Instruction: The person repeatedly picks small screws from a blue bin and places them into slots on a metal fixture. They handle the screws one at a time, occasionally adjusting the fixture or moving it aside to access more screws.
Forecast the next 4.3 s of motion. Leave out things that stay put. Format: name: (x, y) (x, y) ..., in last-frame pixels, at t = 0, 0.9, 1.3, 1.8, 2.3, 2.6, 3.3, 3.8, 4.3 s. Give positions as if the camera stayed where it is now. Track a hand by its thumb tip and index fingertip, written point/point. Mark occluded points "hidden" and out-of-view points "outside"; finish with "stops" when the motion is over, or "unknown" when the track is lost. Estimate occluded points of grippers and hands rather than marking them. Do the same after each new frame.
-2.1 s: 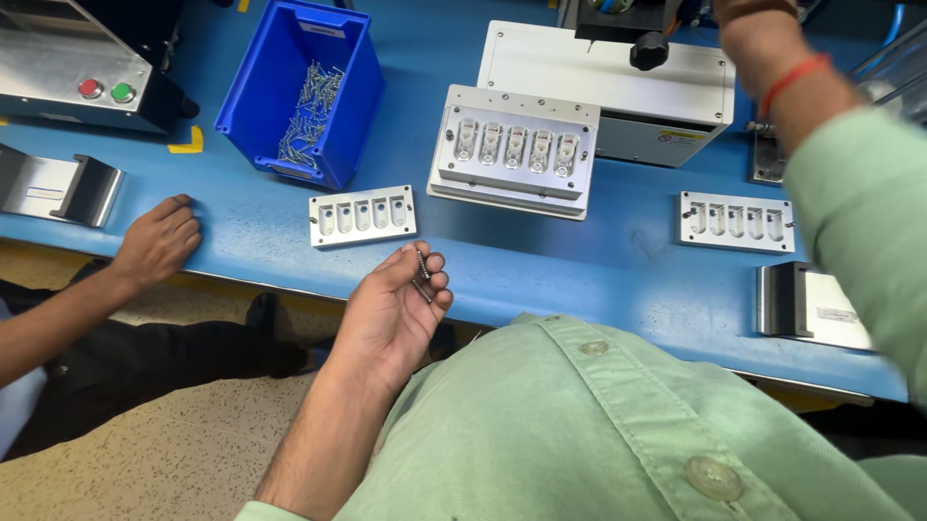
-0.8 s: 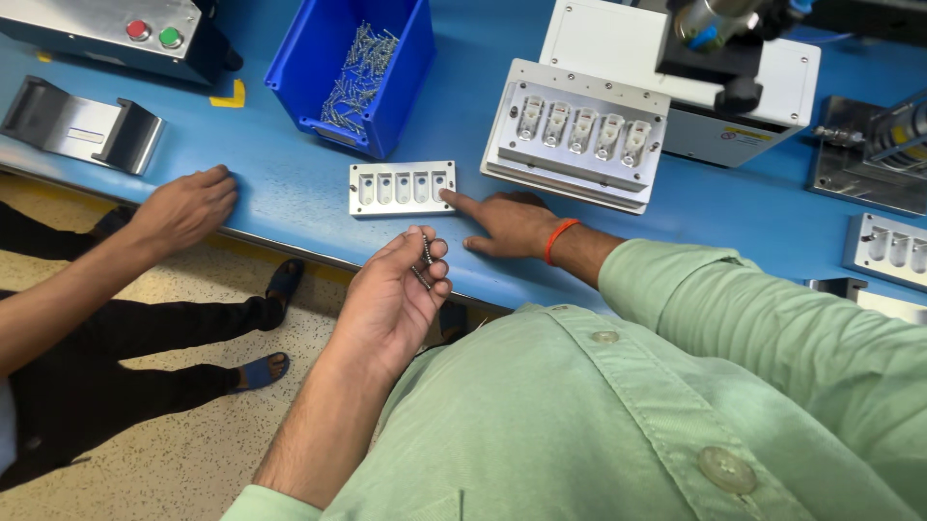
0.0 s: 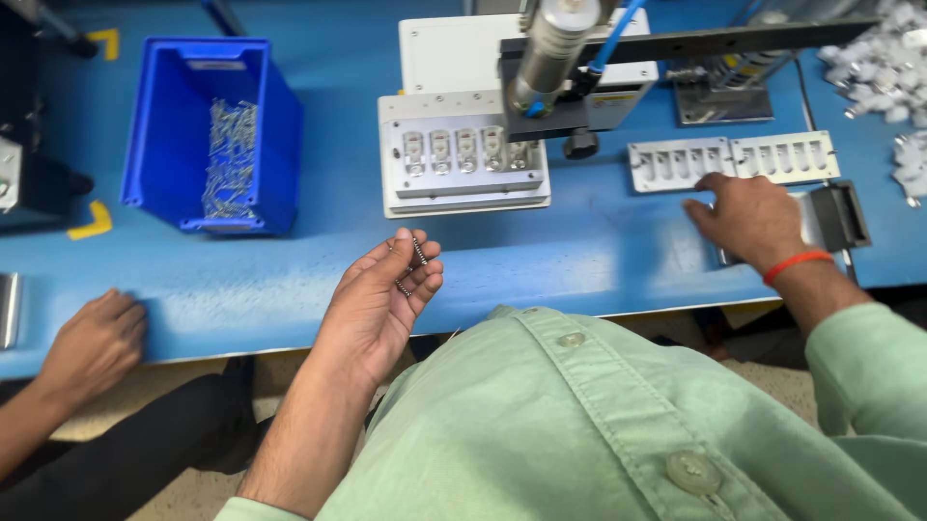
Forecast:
empty five-slot metal tray: (681, 164) (679, 143) stops
handful of small screws: (414, 259) (465, 237) (466, 237) (465, 231) (470, 230) (462, 235) (428, 259) (460, 244) (498, 229)
small screw: hidden hidden (504, 237) (527, 217) (570, 180) (593, 146) hidden hidden hidden
left hand: (405, 232)/(422, 239) (493, 231)/(506, 235) (493, 228)/(508, 231) (485, 221)/(503, 223) (486, 221)/(502, 221) (480, 225)/(497, 223) (444, 244)/(459, 238) (494, 234)/(501, 234) (544, 229)/(544, 230)
right hand: (672, 211)/(686, 192) (499, 253)/(494, 221) (508, 246)/(503, 222) (549, 216)/(549, 207) (588, 178)/(592, 171) (612, 151)/(614, 147) (570, 105)/(574, 100) (558, 192)/(550, 176) (560, 225)/(548, 214)

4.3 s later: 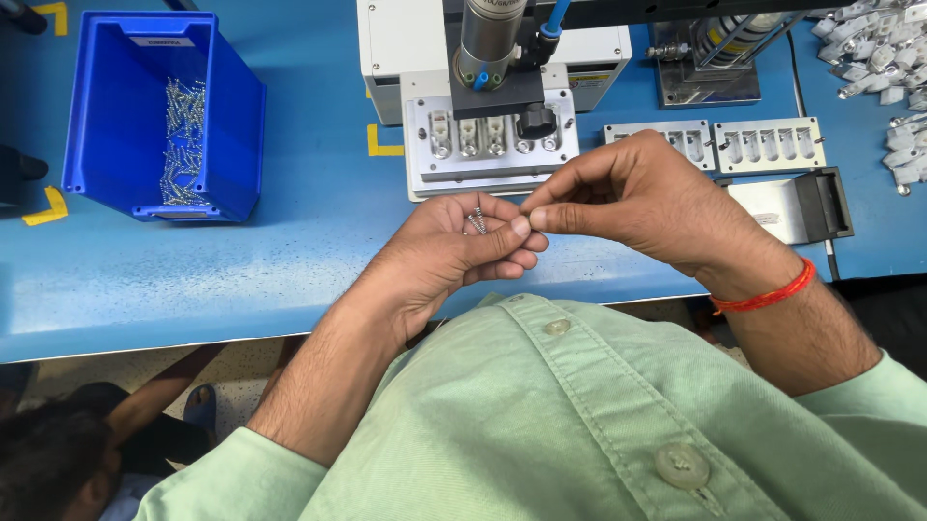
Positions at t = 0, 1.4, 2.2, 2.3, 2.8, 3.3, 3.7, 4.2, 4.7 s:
handful of small screws: (477, 221) (463, 215) (463, 208) (463, 209) (464, 220) (486, 225) (457, 216) (348, 216) (359, 189)
small screw: hidden hidden hidden hidden hidden (490, 212) (458, 211) (418, 118) (422, 120)
left hand: (524, 224)/(525, 224) (462, 209)/(477, 226) (462, 210)/(471, 217) (462, 208)/(472, 218) (459, 205)/(474, 216) (488, 204)/(501, 218) (447, 196)/(466, 203) (338, 199)/(354, 199) (354, 190)/(382, 194)
right hand: (539, 220)/(528, 208) (563, 106)/(558, 93) (578, 98)/(580, 96) (574, 97)/(581, 93) (558, 104)/(566, 88) (498, 217)/(494, 195) (471, 215)/(470, 202) (432, 114)/(432, 106) (432, 117)/(433, 101)

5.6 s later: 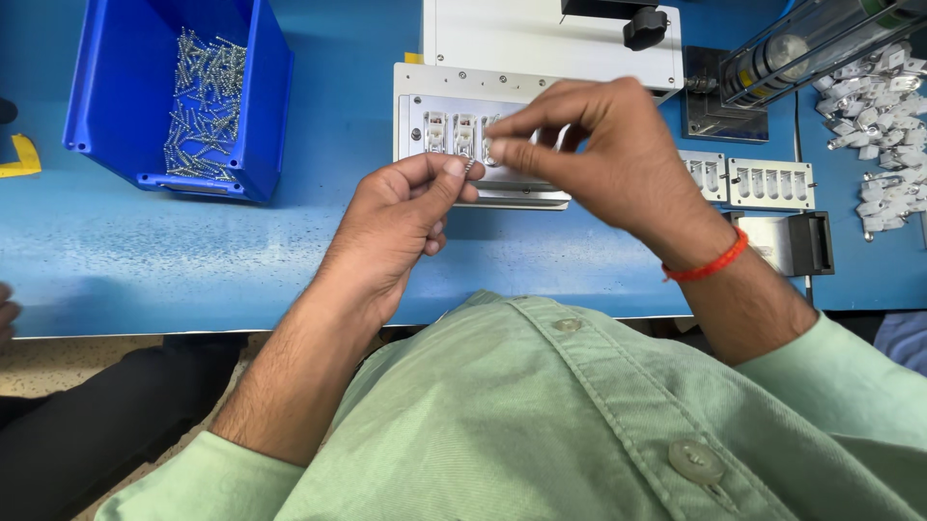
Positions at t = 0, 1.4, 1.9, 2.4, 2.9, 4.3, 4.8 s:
metal fixture with white parts: (490, 139) (490, 139) (490, 139) (490, 139) (490, 139) (499, 143) (177, 94)
handful of small screws: (466, 168) (379, 190) (400, 183) (419, 192) hidden hidden hidden
left hand: (462, 169)/(479, 178) (373, 185)/(361, 164) (381, 176)/(378, 173) (406, 187)/(398, 175) (434, 152)/(428, 145) (371, 318)/(365, 234) (369, 325)/(361, 240)
right hand: (502, 152)/(499, 137) (474, 120)/(474, 108) (478, 117)/(478, 105) (467, 131)/(468, 98) (454, 171)/(455, 158) (501, 198)/(486, 96) (208, 145)/(210, 63)

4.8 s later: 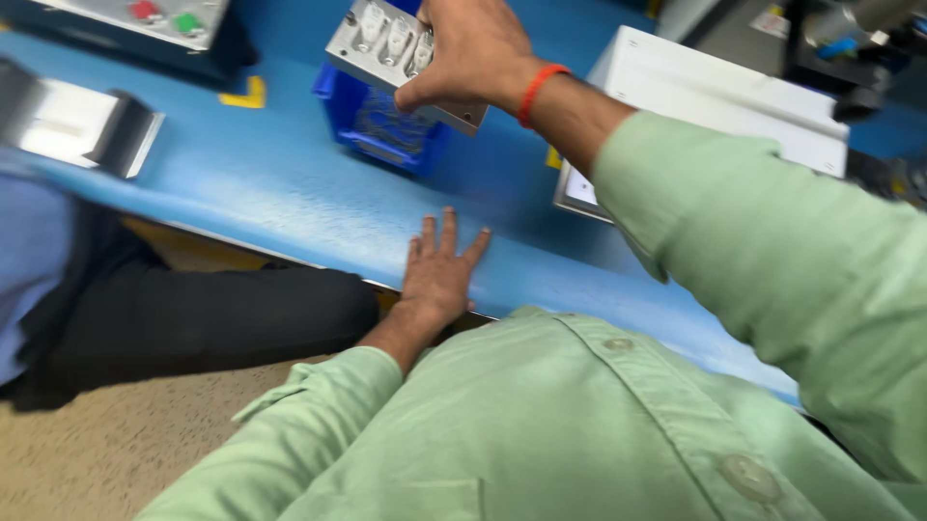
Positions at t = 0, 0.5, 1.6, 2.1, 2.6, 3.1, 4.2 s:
left hand: (470, 306)/(487, 227) (475, 308)/(498, 233) (470, 291)/(458, 181) (469, 293)/(462, 179) (466, 287)/(461, 171) stops
right hand: (415, 108)/(438, 43) (430, 143)/(447, 71) (705, 314)/(730, 311) (722, 308)/(742, 310) (728, 309)/(749, 312) (720, 307)/(739, 312) (724, 308)/(741, 311)

